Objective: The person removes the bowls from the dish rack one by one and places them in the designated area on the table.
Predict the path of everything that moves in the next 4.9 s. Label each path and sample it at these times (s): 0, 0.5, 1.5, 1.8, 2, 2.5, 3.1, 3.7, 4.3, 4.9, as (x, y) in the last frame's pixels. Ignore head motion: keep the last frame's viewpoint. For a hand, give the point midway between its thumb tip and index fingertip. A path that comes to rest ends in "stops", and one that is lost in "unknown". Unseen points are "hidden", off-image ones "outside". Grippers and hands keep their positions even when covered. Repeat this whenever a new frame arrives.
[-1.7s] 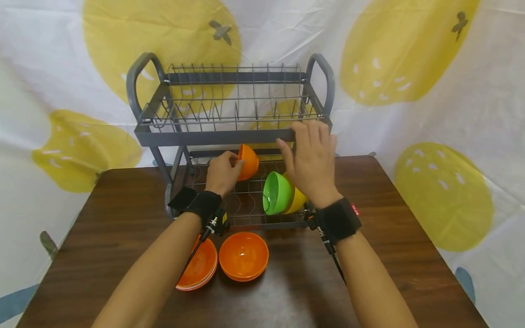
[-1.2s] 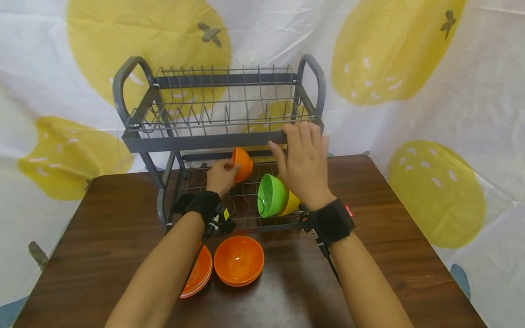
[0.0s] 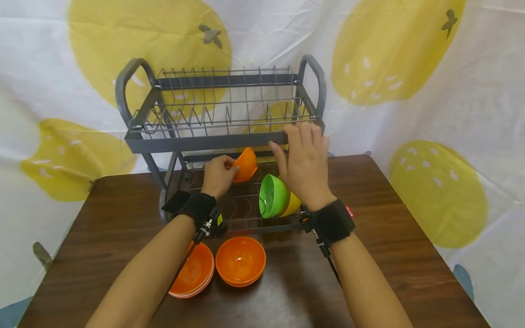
orange plastic bowl: (244, 166) (240, 168) (236, 201) (241, 220) (239, 226) (242, 239) (243, 256) (241, 258) (245, 261) (245, 261)
left hand: (236, 165) (233, 175) (231, 217) (233, 236) (233, 243) (233, 255) (235, 272) (236, 275) (257, 232) (272, 195)

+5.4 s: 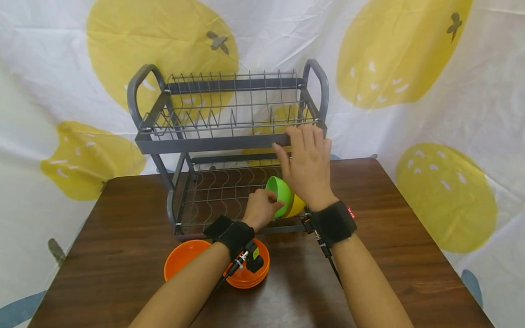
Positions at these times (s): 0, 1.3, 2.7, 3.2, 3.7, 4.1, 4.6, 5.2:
green plastic bowl: (280, 196) (270, 201) (301, 269) (296, 272) (294, 268) (300, 275) stops
left hand: (278, 200) (266, 204) (295, 286) (292, 294) (290, 285) (291, 257) (285, 203) (292, 202)

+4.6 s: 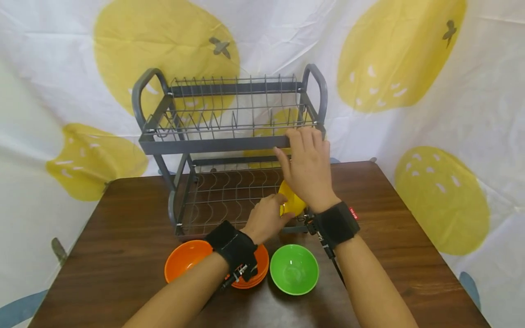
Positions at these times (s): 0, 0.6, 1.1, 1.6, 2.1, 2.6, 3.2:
yellow plastic bowl: (291, 200) (292, 199) (293, 200) (292, 196) (287, 203) (289, 226) (296, 259)
left hand: (285, 204) (291, 203) (289, 200) (283, 192) (282, 211) (279, 245) (285, 276)

